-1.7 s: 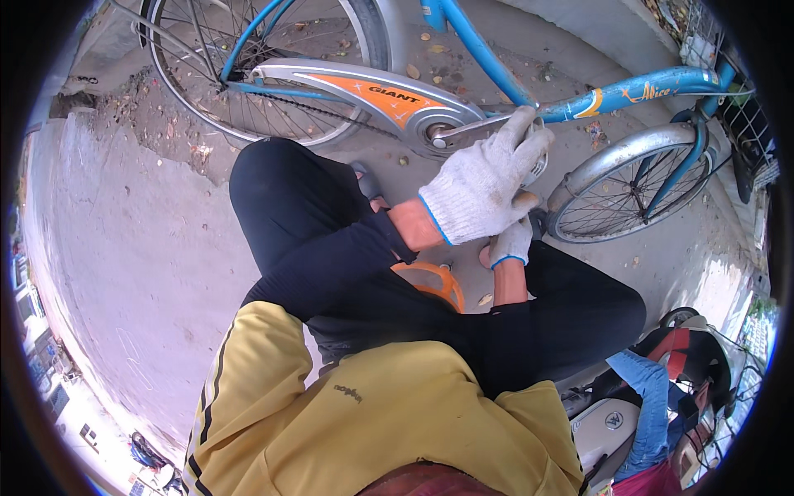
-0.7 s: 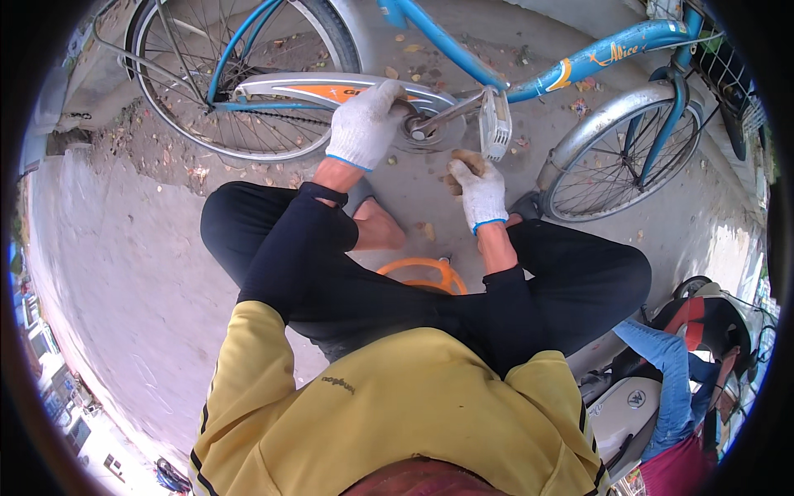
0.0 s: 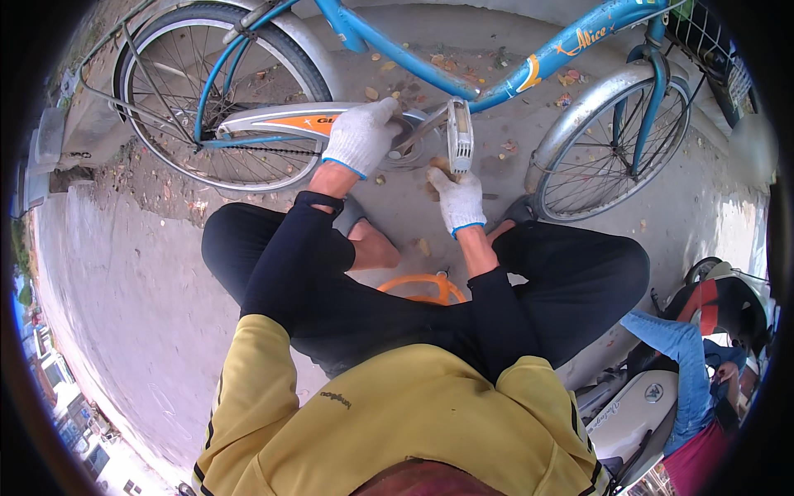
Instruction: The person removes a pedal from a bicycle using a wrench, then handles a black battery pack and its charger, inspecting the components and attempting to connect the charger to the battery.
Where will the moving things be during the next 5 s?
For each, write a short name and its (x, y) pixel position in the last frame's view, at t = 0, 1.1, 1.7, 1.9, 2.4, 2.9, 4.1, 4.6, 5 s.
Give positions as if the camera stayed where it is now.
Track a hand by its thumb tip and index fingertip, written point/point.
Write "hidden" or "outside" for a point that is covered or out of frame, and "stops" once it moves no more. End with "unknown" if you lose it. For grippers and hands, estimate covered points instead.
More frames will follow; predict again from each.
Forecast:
black battery charger with cables: hidden hidden hidden hidden hidden hidden (673, 431) (657, 433) (679, 419)
dark piece of sandpaper: (402, 128) (372, 129) (378, 119) (371, 122) (378, 116) (402, 131) stops
left hand: (398, 128)/(395, 117) (372, 122)/(370, 111) (375, 115)/(377, 96) (372, 122)/(374, 100) (374, 114)/(375, 93) (417, 133)/(408, 77) (484, 293)/(507, 267) (510, 301)/(531, 274) (574, 351)/(609, 317)
right hand: (432, 170)/(432, 167) (464, 172)/(458, 171) (454, 185)/(451, 183) (462, 188)/(460, 182) (466, 191)/(463, 187) (506, 196)/(491, 188) (670, 435)/(668, 394) (666, 412)/(661, 400) (664, 389)/(666, 373)

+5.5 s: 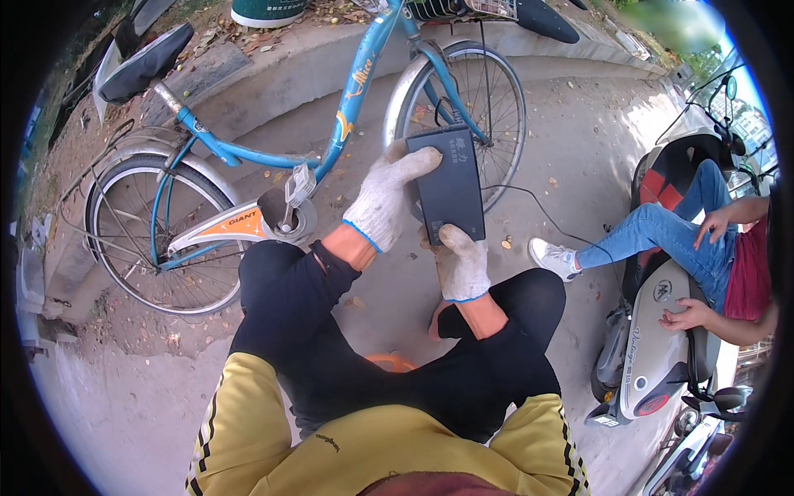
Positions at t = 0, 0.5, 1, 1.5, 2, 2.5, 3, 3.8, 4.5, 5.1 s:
left hand: (433, 156)/(433, 142) (426, 183)/(424, 156) (421, 205)/(420, 175) (419, 201)/(416, 175) (414, 192)/(425, 177) stops
right hand: (448, 227)/(444, 205) (500, 200)/(473, 192) (514, 194)/(487, 188) (512, 190)/(485, 188) (507, 188)/(484, 191) stops

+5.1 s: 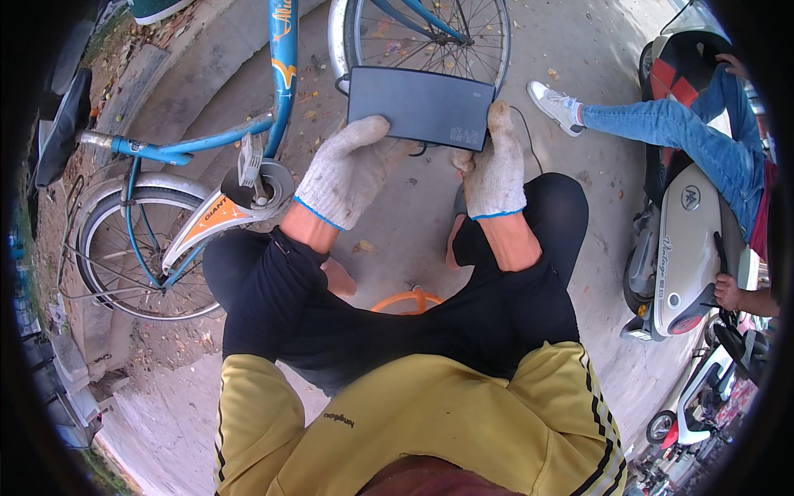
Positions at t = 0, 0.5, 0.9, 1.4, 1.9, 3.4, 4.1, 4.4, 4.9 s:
black battery charger with cables: (421, 108) (290, 125) (236, 162) (221, 205) (256, 177) (343, 123) (357, 91) stops
left hand: (381, 121)/(396, 108) (246, 81)/(314, 63) (204, 111)/(284, 74) (193, 137)/(264, 96) (185, 137)/(267, 92) (299, 77)/(309, 66) (308, 101)/(333, 82) stops
right hand: (501, 103)/(470, 110) (396, 178)/(375, 149) (408, 170)/(397, 187) (422, 143)/(428, 133) (420, 114)/(423, 101) (353, 153)/(372, 104) (407, 67)/(420, 54) (406, 67)/(418, 56) (402, 70)/(416, 61)

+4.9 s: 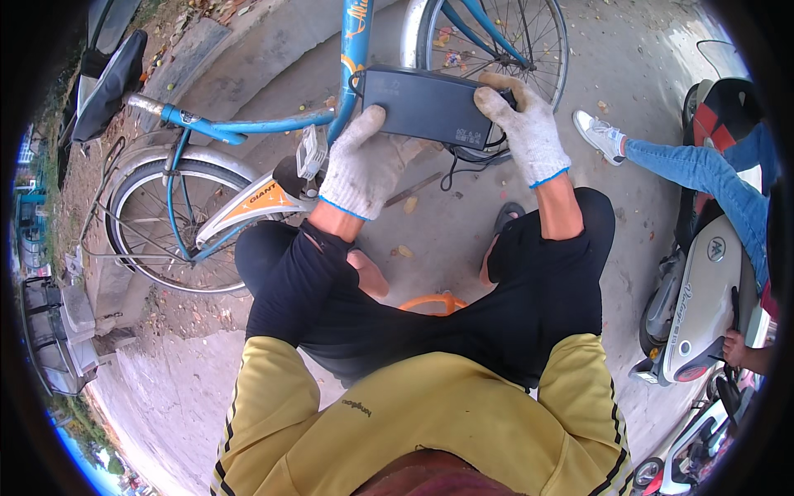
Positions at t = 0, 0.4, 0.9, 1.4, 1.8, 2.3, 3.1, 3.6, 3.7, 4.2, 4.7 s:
black battery charger with cables: (427, 107) (426, 107) (425, 108) (427, 109) (423, 109) (415, 118) (404, 102) (426, 101) (430, 110) (408, 81) (489, 89)
left hand: (379, 109)/(403, 93) (376, 108)/(399, 92) (374, 108)/(396, 93) (376, 108)/(397, 91) (373, 109)/(392, 94) (349, 94)/(372, 86) (335, 110)/(360, 57) (372, 109)/(394, 77) (385, 109)/(397, 84) (360, 100)/(383, 86) (405, 128)/(420, 134)
right hand: (476, 92)/(486, 83) (474, 96)/(485, 85) (471, 98)/(483, 86) (471, 99)/(484, 88) (466, 106)/(486, 91) (474, 142)/(466, 104) (446, 158)/(475, 87) (471, 142)/(493, 71) (481, 142)/(494, 73) (442, 107)/(460, 99) (510, 73)/(504, 76)

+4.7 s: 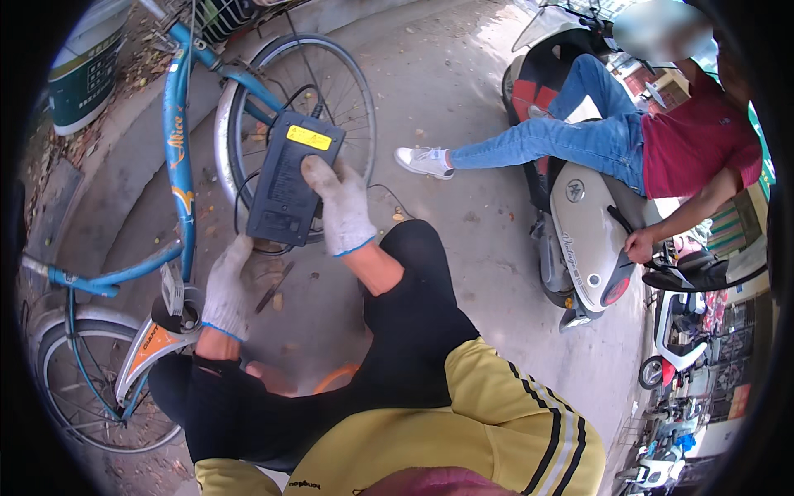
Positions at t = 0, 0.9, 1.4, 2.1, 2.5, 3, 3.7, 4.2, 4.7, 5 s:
black battery charger with cables: (295, 179) (278, 211) (282, 201) (282, 200) (271, 207) (253, 201) (252, 233) (255, 194) (285, 259) (322, 258)
left hand: (239, 241)/(255, 239) (270, 247)/(250, 218) (277, 264)/(249, 211) (278, 264)/(247, 205) (270, 268)/(250, 216) (270, 250)/(209, 201) (183, 222)/(209, 226) (190, 211)/(200, 186) (222, 206)/(241, 180) (281, 199)/(296, 171)
right hand: (305, 160)/(304, 161) (286, 178)/(289, 183) (304, 157)/(286, 172) (308, 167)/(297, 165) (282, 176)/(288, 182) (281, 190)/(281, 191) (284, 192)/(284, 162) (306, 209)/(302, 189) (294, 322)/(292, 321) (314, 317)/(312, 308)

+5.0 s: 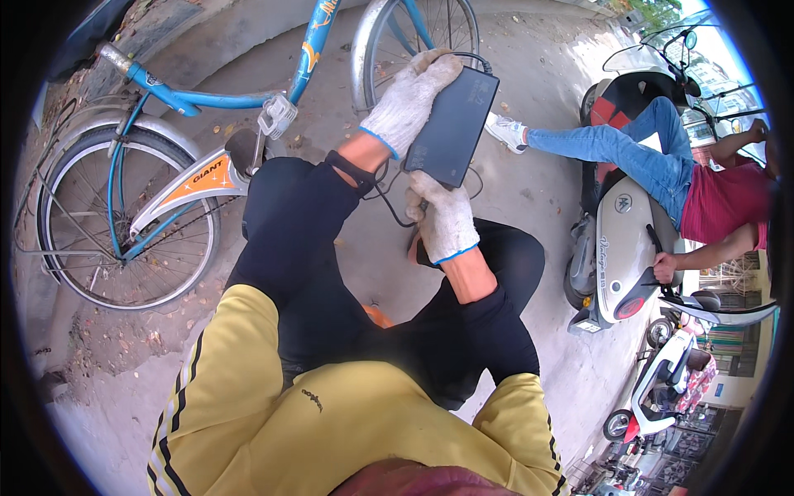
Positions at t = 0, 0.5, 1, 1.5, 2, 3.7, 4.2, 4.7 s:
black battery charger with cables: (453, 125) (441, 133) (459, 135) (461, 105) (473, 119) (486, 135) stops
left hand: (455, 62)/(455, 59) (454, 80)/(447, 71) (475, 83)/(470, 81) (440, 61)/(440, 65) (449, 90)/(452, 76) unknown
right hand: (416, 178)/(414, 171) (392, 177)/(386, 178) (411, 176)/(403, 178) (448, 162)/(453, 146) (516, 141)/(500, 144) (529, 148)/(519, 150) stops

